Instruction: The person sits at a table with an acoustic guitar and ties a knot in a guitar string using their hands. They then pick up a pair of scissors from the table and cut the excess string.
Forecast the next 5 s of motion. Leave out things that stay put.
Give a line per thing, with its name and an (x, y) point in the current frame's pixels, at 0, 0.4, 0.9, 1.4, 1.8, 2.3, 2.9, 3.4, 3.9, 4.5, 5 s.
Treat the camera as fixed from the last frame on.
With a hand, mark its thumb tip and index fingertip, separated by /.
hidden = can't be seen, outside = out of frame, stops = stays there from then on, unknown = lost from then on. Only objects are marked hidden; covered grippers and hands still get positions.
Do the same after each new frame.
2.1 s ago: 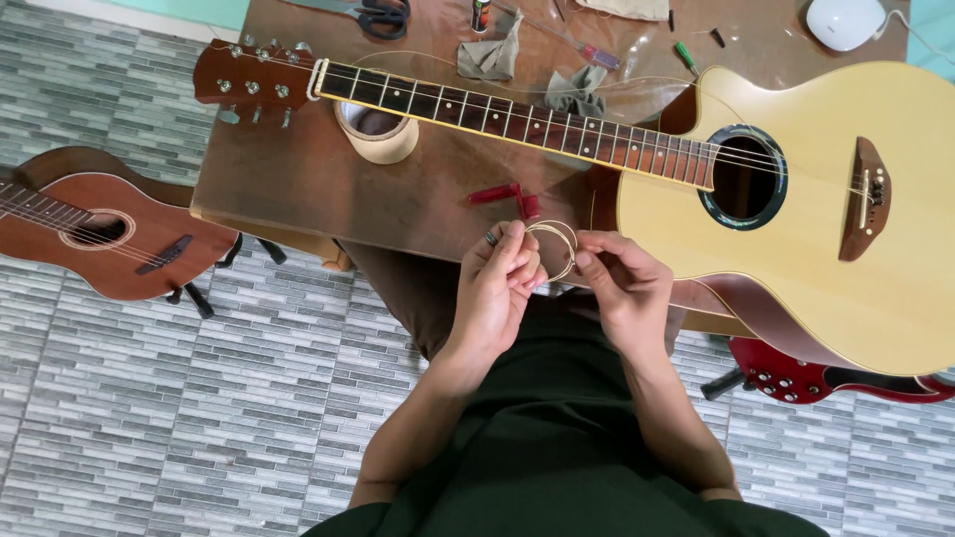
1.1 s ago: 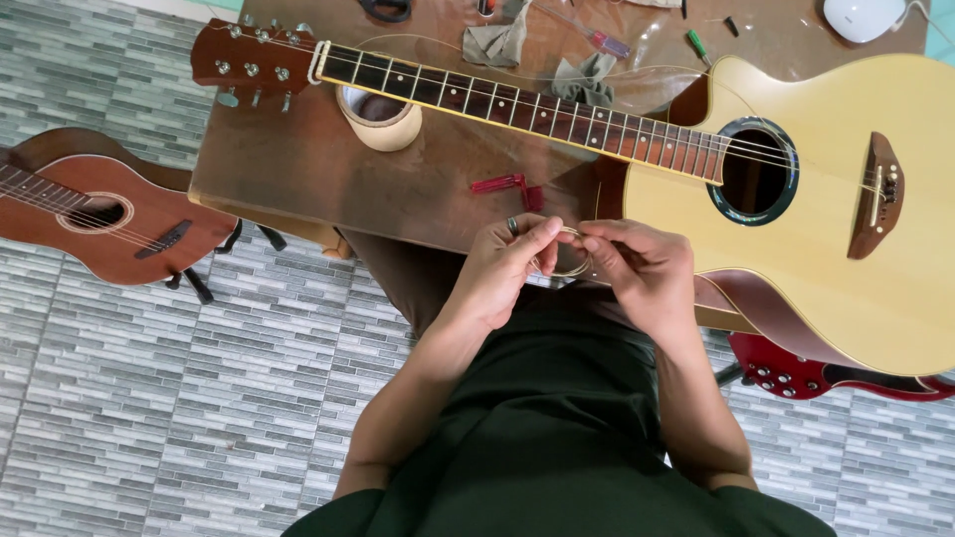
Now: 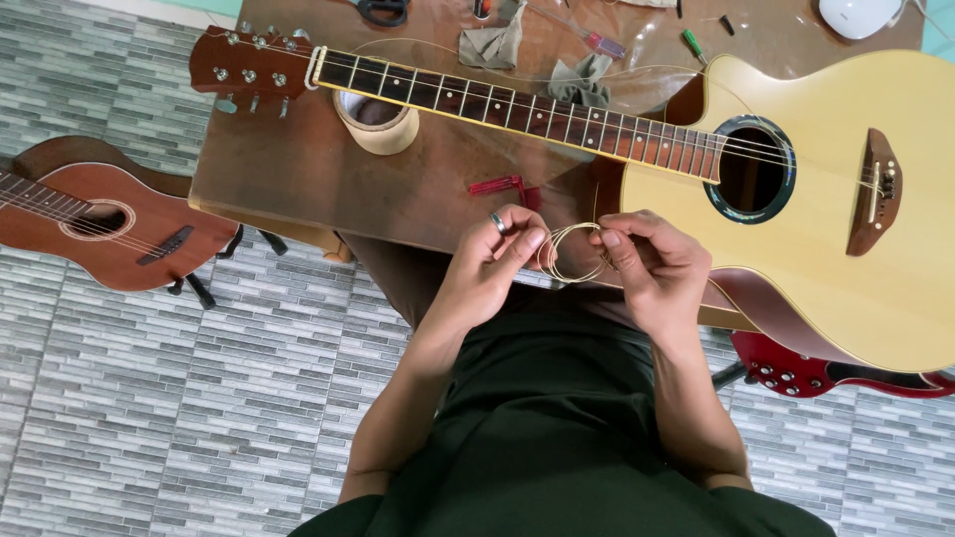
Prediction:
coiled bronze guitar string: (576, 252) (575, 259) (582, 253) (562, 265) (553, 248) (562, 262) (550, 254) (565, 258) (566, 268) (554, 249) (564, 248)
left hand: (545, 234)/(551, 236) (524, 239)/(526, 234) (526, 244)/(515, 196) (543, 232)/(529, 256) (537, 223)/(547, 253) (551, 230)/(559, 265) (531, 224)/(542, 259) (546, 233)/(557, 268) (562, 247)/(570, 286) (535, 226)/(550, 258) (547, 242)/(570, 270)
right hand: (606, 230)/(602, 223) (603, 234)/(598, 228) (615, 232)/(606, 226) (596, 244)/(580, 235) (589, 238)/(589, 225) (572, 257)/(568, 238) (612, 257)/(582, 230) (599, 238)/(595, 232) (571, 259)/(559, 258) (597, 241)/(619, 227) (575, 248)/(589, 237)

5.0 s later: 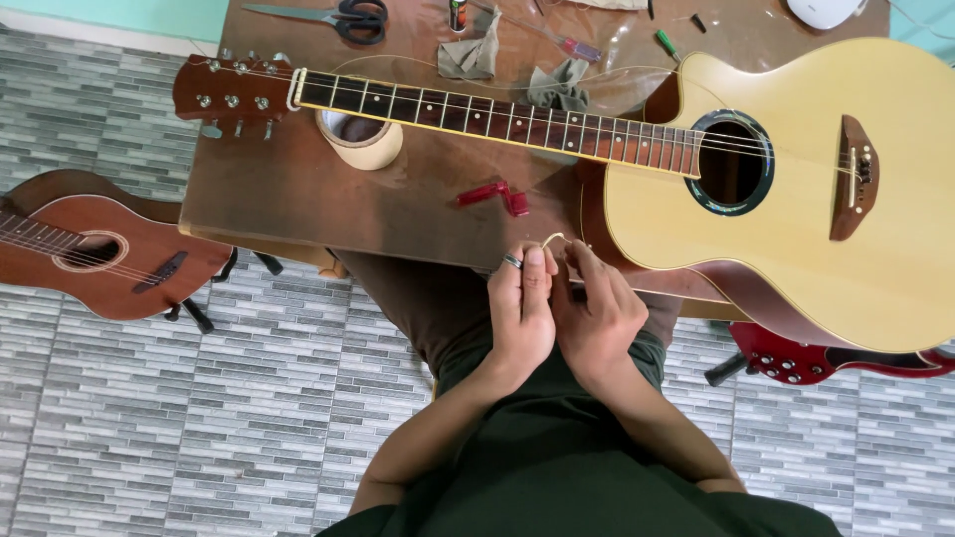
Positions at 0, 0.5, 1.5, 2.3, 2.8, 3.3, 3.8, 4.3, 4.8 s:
coiled bronze guitar string: (552, 254) (553, 269) (543, 264) (550, 233) (430, 26) (421, 5) stops
loosely looped bronze guitar string: hidden hidden hidden hidden outside outside outside outside (503, 283)
left hand: (533, 249)/(557, 276) (532, 248)/(545, 280) (528, 235)/(541, 268) (523, 235)/(533, 223) (433, 198)/(444, 188) (368, 179)/(381, 174) (363, 176)/(375, 169) (364, 177)/(379, 171) (456, 235)/(482, 274)
right hand: (562, 253)/(574, 242) (564, 271)/(554, 263) (548, 272)/(550, 248) (569, 235)/(570, 233) (448, 5)/(450, 4) outside outside outside (564, 238)/(567, 233)

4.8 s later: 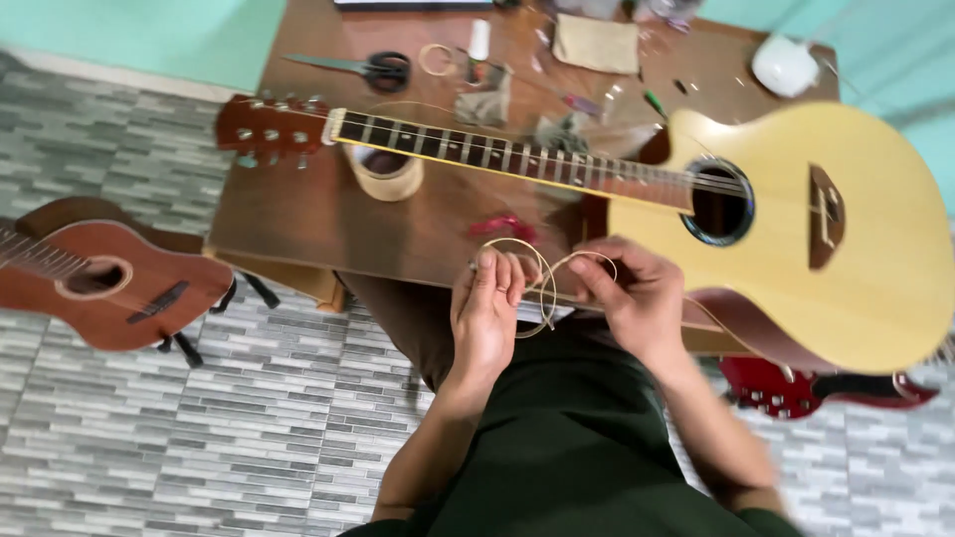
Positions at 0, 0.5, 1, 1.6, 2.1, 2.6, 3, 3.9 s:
loosely looped bronze guitar string: (534, 283) (549, 277) (598, 287) (601, 265) (586, 264) (592, 285) (607, 290) (616, 309)
left hand: (480, 251)/(502, 288) (490, 246)/(498, 288) (542, 255)/(544, 302) (534, 271)/(554, 295) (510, 233)/(518, 283) (539, 247)/(549, 287) (554, 284)/(580, 286) (578, 287)/(584, 302)
right hand: (575, 255)/(578, 251) (738, 395)/(707, 392) (611, 286)/(593, 284) (570, 282)/(561, 277) (601, 273)/(580, 263) (606, 271)/(586, 251) (615, 262)/(600, 257) (604, 283)/(596, 300)

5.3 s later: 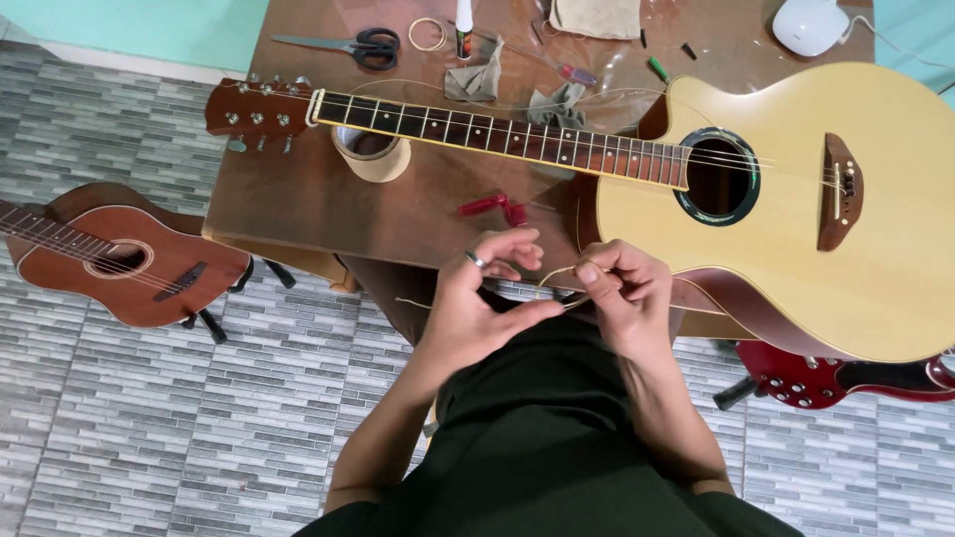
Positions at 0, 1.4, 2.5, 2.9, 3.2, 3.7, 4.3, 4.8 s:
loosely looped bronze guitar string: (564, 286) (493, 238) (544, 264) (547, 259) (539, 257) (536, 263) (538, 268) (547, 257)
left hand: (558, 295)/(536, 234) (471, 237)/(487, 275) (512, 234)/(517, 263) (505, 228)/(513, 260) (501, 222)/(508, 255) (515, 230)/(518, 263) (526, 247)/(544, 259) (529, 246)/(558, 257)
right hand: (577, 268)/(575, 281) (540, 277)/(536, 275) (556, 238)/(540, 255) (542, 261)/(543, 254) (537, 261)/(543, 263) (599, 226)/(589, 238) (545, 247)/(526, 236) (573, 226)/(558, 240)

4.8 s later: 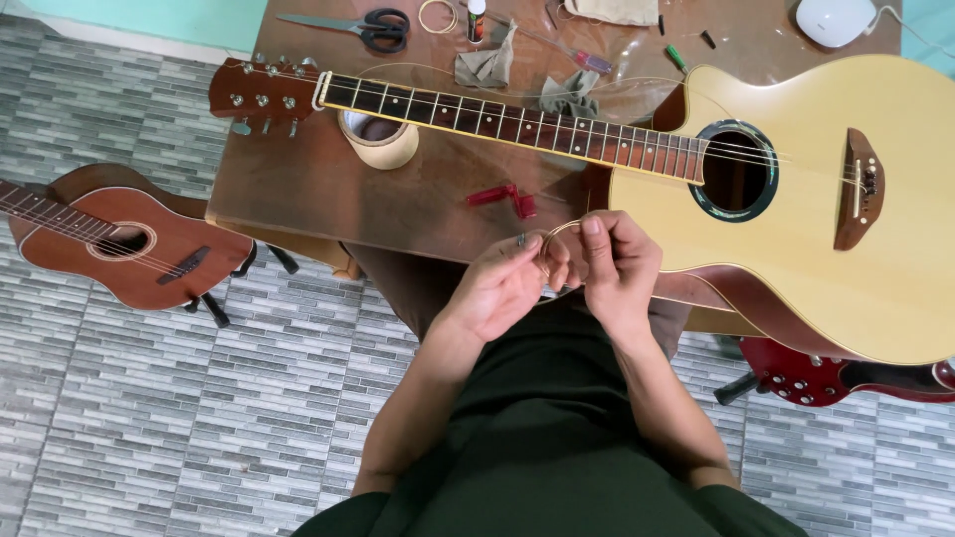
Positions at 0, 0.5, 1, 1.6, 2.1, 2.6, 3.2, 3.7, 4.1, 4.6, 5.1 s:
loosely looped bronze guitar string: (558, 251) (537, 225) (555, 239) (547, 238) (536, 241) (532, 237) (540, 241) (540, 234) (547, 249) (559, 247) (552, 243)
left hand: (540, 239)/(569, 251) (498, 223)/(511, 232) (536, 239)/(550, 256) (520, 212)/(527, 237) (516, 208)/(525, 211) (511, 218)/(518, 202) (518, 216)/(525, 207) (515, 211)/(524, 206) (533, 222)/(545, 221) (538, 219)/(555, 223) (530, 219)/(546, 223)
right hand: (586, 219)/(570, 233) (614, 219)/(605, 208) (558, 244)/(559, 244) (559, 217)/(547, 213) (552, 221)/(538, 215) (572, 219)/(557, 209) (553, 239)/(546, 232) (561, 254)/(554, 240) (635, 216)/(616, 214) (577, 241)/(560, 252) (586, 240)/(589, 211)

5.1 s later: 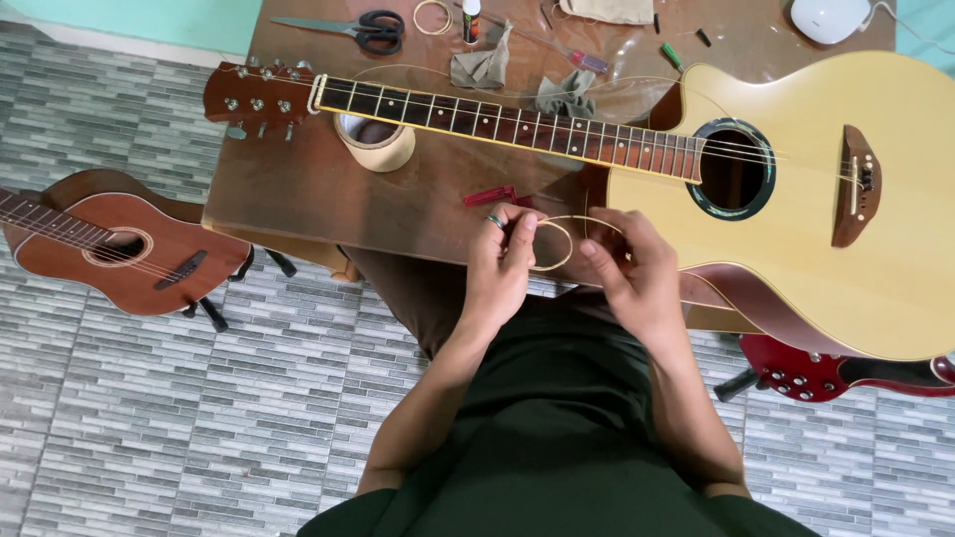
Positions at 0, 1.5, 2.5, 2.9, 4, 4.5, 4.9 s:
loosely looped bronze guitar string: (551, 243) (545, 240) (556, 258) (544, 266) (544, 253) (545, 258) (549, 273)
left hand: (529, 219)/(545, 223) (508, 219)/(524, 218) (538, 233)/(554, 240) (542, 235)/(556, 241) (512, 230)/(531, 232) (514, 235)/(534, 254) (525, 241)/(545, 265)
right hand: (585, 240)/(587, 211) (566, 280)/(578, 270) (566, 266)/(549, 265) (565, 292)/(550, 286) (550, 256)/(555, 250) (562, 266)/(568, 257) (561, 276)/(553, 270)

